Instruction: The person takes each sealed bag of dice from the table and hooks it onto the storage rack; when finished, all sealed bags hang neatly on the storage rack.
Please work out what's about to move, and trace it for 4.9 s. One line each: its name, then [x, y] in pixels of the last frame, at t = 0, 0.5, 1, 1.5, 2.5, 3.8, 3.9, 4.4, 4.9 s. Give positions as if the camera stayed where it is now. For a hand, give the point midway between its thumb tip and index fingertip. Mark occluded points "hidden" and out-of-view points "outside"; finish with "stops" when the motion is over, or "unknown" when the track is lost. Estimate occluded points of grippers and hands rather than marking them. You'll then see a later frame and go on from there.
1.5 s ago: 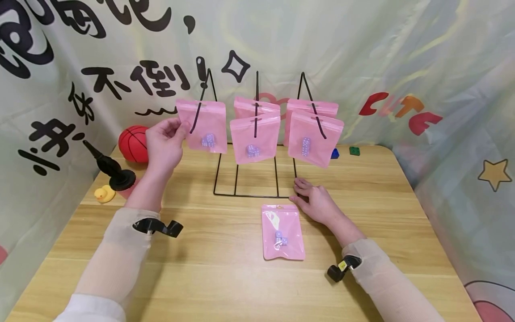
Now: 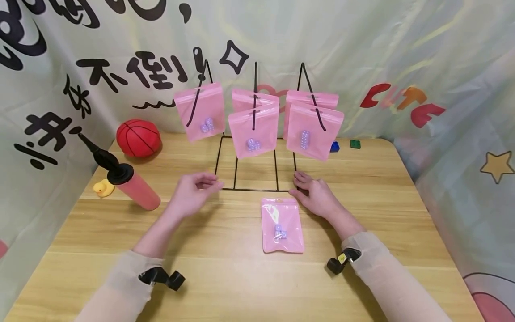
pink sealed bag of dice: [282, 225] [282, 225] [282, 225] [281, 226] [267, 205] [197, 160] [196, 159] [193, 153] [199, 138]
left hand: [224, 183] [259, 215] [269, 223] [269, 224] [253, 208] [180, 161] [178, 159] [176, 154] [184, 137]

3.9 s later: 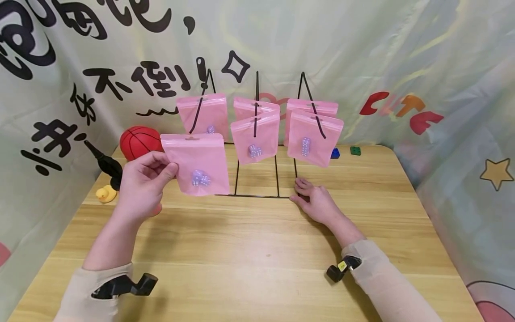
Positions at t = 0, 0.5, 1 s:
pink sealed bag of dice: [198, 165] [195, 159] [202, 144]
left hand: [181, 165] [179, 160] [186, 143]

